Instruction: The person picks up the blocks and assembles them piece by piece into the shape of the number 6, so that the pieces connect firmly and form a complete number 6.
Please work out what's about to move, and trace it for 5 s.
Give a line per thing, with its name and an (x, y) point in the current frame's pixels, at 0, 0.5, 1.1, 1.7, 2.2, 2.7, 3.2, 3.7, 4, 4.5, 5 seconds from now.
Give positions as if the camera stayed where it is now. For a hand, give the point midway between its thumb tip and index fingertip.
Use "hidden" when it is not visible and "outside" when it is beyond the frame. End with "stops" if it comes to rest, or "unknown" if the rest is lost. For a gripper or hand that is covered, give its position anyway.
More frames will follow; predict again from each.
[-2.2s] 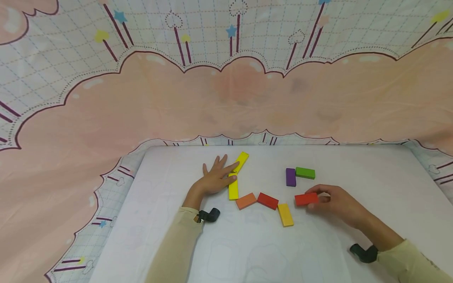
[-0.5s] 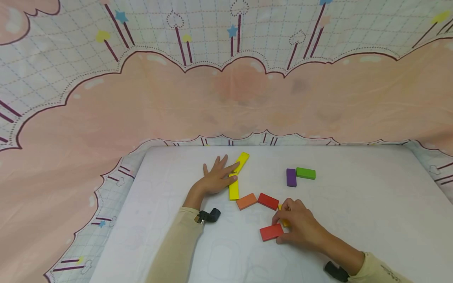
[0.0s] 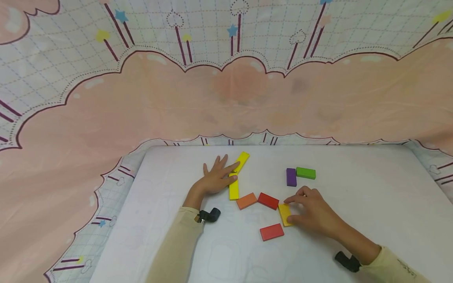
amber yellow block: (286, 215) (285, 215) (284, 215) (283, 224) (283, 224) (284, 216) stops
right hand: (279, 213) (281, 214) (275, 216) (267, 234) (267, 234) (278, 213) (280, 216) (280, 216) (272, 221) (268, 234) (269, 233)

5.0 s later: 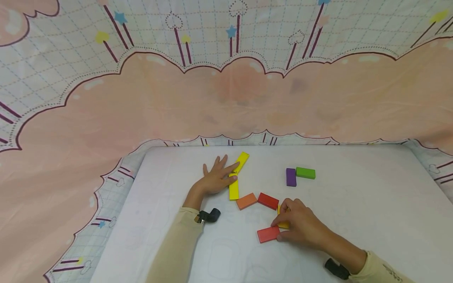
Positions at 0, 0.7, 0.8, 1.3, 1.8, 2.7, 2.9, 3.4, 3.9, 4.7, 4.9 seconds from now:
green block: (305, 172) (305, 172) (305, 172) (305, 171) (305, 171) (304, 178) (304, 177) (289, 182) (268, 194) (246, 221) (245, 222)
right hand: (269, 233) (281, 198) (284, 191) (294, 173) (298, 172) (299, 176) (298, 175) (282, 178) (261, 191) (240, 216) (238, 218)

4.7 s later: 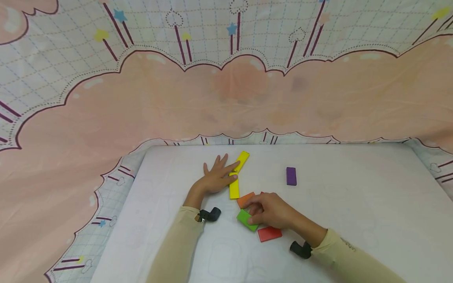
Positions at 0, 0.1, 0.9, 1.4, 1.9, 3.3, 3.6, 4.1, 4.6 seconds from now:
right hand: (241, 215) (239, 217) (240, 218) (255, 227) (260, 231) (267, 229) (268, 230) (259, 227) (249, 226)

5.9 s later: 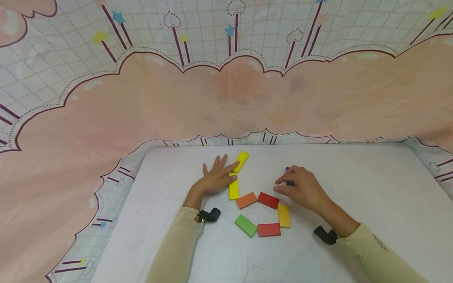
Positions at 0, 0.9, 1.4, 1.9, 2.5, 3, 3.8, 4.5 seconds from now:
purple block: (290, 176) (291, 176) (290, 176) (264, 187) (235, 202) (231, 210) stops
right hand: (270, 189) (285, 173) (283, 174) (259, 182) (231, 198) (225, 206) (228, 210) (244, 235)

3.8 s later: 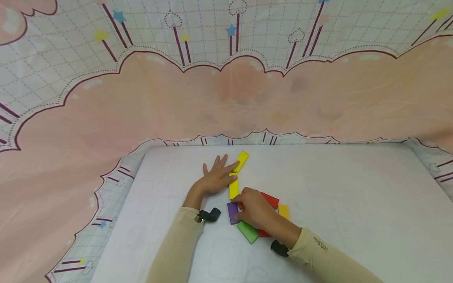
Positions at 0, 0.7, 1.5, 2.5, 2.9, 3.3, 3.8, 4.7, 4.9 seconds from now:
amber yellow block: (284, 211) (284, 211) (284, 211) hidden hidden (286, 216) (287, 220) stops
right hand: (228, 210) (244, 235) (231, 225) (253, 236) (263, 231) (279, 214) (271, 205) (248, 199) (248, 200)

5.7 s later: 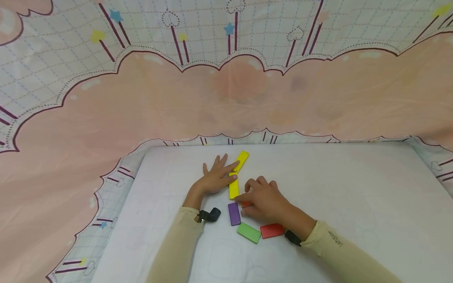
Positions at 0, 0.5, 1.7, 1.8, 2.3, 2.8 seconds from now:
right hand: (235, 206) (234, 207) (266, 198) (270, 197) (281, 205) unknown

